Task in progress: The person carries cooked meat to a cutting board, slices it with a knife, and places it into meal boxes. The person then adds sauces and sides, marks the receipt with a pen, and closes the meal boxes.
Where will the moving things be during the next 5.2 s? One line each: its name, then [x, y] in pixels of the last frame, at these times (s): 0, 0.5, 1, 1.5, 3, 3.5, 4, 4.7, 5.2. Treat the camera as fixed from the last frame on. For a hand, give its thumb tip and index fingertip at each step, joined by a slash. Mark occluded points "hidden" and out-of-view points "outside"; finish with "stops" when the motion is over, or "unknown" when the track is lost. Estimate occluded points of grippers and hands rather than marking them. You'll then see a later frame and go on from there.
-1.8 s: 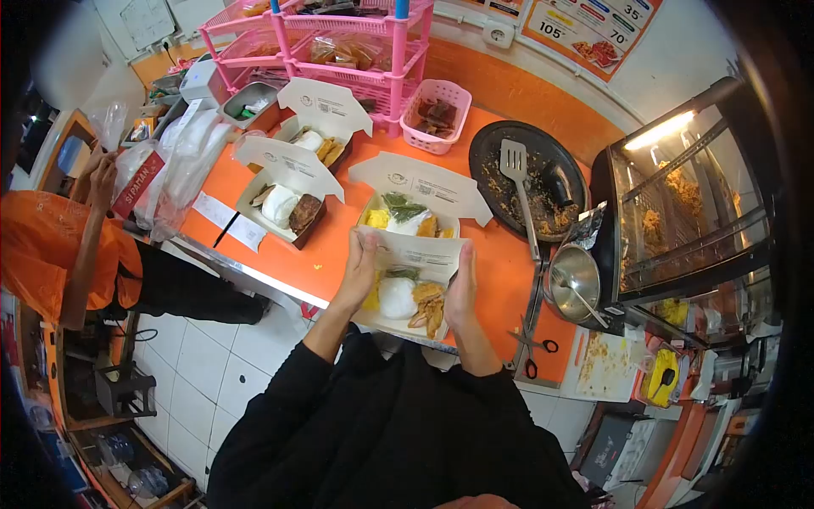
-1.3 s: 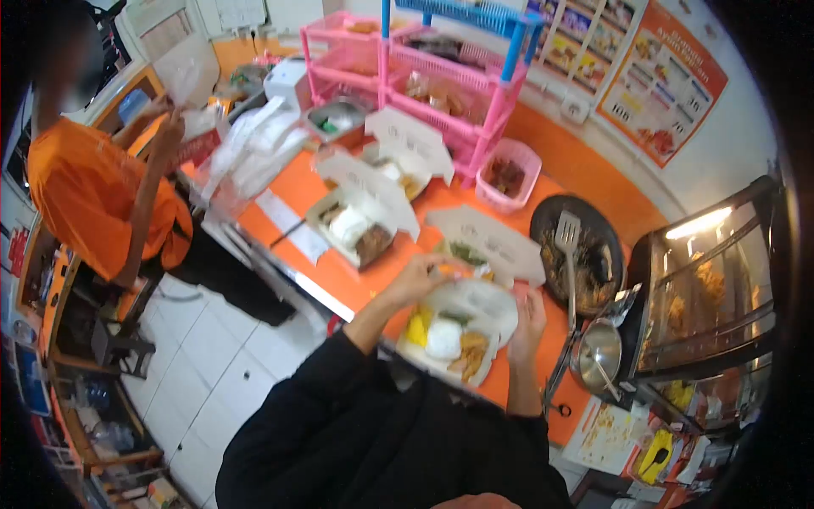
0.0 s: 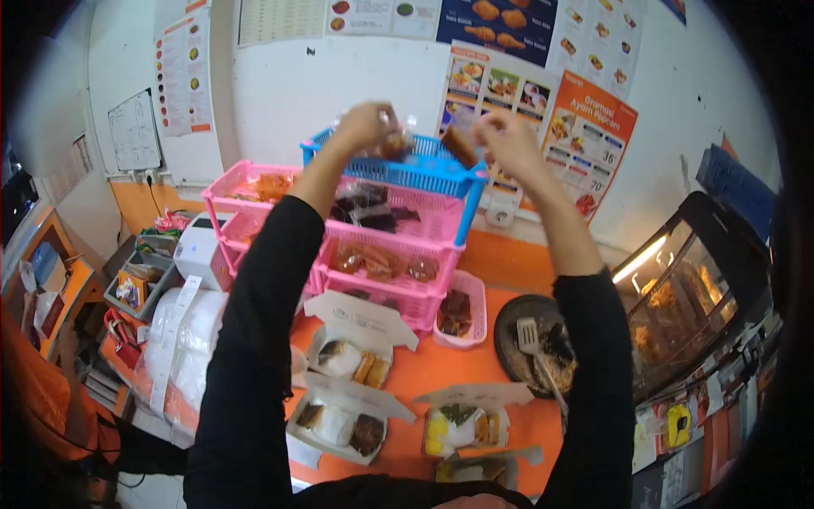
orange meal box with rice, greens and egg rolls: [466, 425] [466, 425] [466, 425] [466, 425] [466, 425] [482, 429] [505, 483] [505, 486] [493, 485]
clear packet of brown sauce: [396, 144] [449, 408] [475, 496] [484, 499] hidden hidden hidden hidden hidden
clear packet of brown sauce: [459, 148] [485, 417] hidden hidden [498, 453] [498, 453] [498, 453] [498, 453] hidden
left hand: [398, 129]/[390, 124] [450, 388]/[451, 383] [475, 490]/[474, 479] [469, 463]/[460, 459] [442, 503]/[443, 484] [444, 441]/[434, 449] [458, 496]/[437, 488] [488, 435]/[485, 437] outside/[468, 491]
right hand: [478, 125]/[476, 132] [498, 402]/[496, 400] [537, 447]/[532, 432] [532, 445]/[529, 444] [515, 491]/[512, 478] [514, 436]/[514, 436] [552, 465]/[561, 453] [541, 428]/[532, 425] [526, 502]/[515, 482]

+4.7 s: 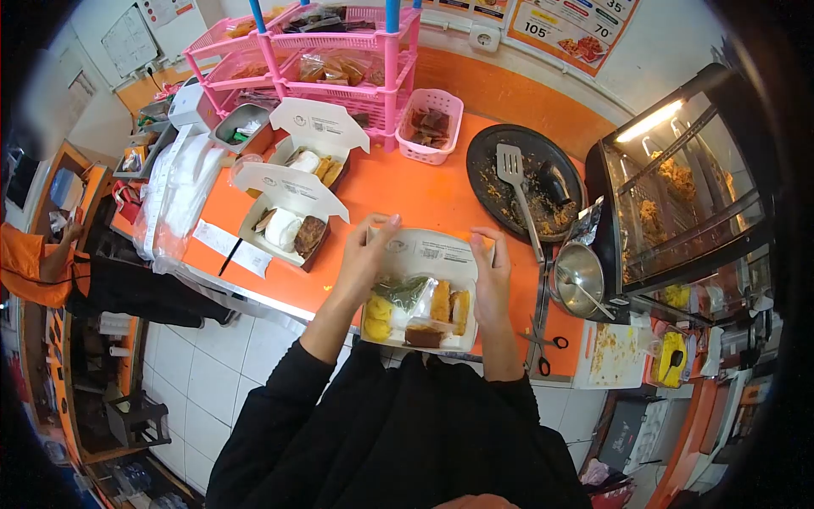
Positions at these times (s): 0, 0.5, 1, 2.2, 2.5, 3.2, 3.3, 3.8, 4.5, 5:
orange meal box with rice, egg and chicken: hidden hidden [416, 341] [392, 215] stops
orange meal box with rice, greens and egg rolls: [418, 307] [418, 311] [414, 310] [392, 183] [389, 177] stops
orange meal box with rice and dark meat: [285, 229] [285, 229] [285, 229] [287, 235] [304, 268] [302, 263] [298, 265] [311, 275] [322, 272] [331, 253]
left hand: [394, 220]/[399, 230] [380, 349]/[388, 310] [380, 332]/[373, 291] [239, 242]/[239, 247] [256, 285]/[256, 286] [239, 240]/[240, 235] [235, 227]/[243, 232] [266, 236]/[271, 233] [287, 277]/[282, 253] [297, 285]/[290, 248]
right hand: [477, 240]/[470, 237] [458, 352]/[452, 321] [466, 339]/[465, 310] [416, 229]/[437, 198] [398, 243]/[432, 214] [315, 230]/[321, 215] [315, 221]/[322, 218] [335, 231]/[333, 228] [351, 273]/[356, 249] [350, 287]/[359, 255]

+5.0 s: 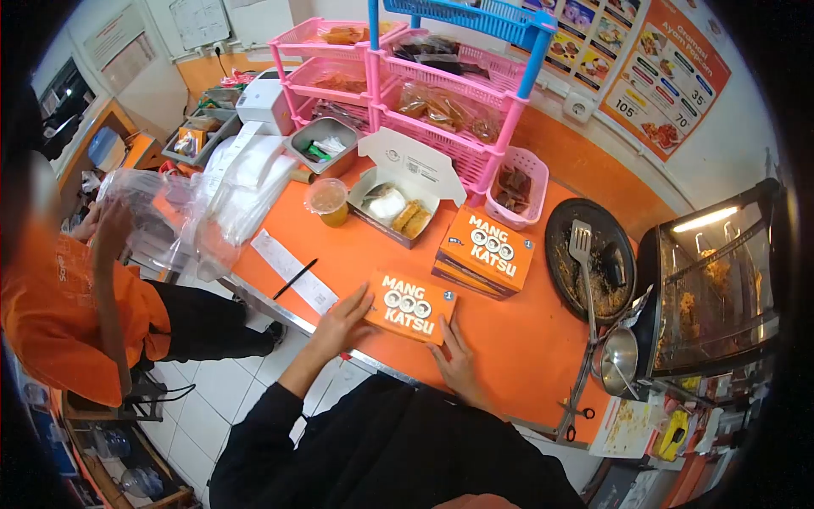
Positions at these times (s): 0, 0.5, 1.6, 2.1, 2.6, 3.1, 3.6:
orange meal box with rice and dark meat: [410, 307] [365, 265] stops
orange meal box with rice and fried rolls: [394, 206] [396, 207] [430, 240] [463, 356] [471, 364] [466, 363] [461, 357]
left hand: [372, 335]/[373, 298] [362, 182]/[359, 172] [370, 207]/[361, 201] [433, 343]/[415, 349] [436, 322]/[415, 304] [453, 288]/[452, 290] [430, 385]/[436, 359]
right hand: [428, 347]/[443, 317] [412, 222]/[423, 226] [491, 259]/[486, 262] [504, 364]/[503, 362] [525, 324]/[528, 316] [515, 297]/[507, 297] [491, 384]/[489, 358]

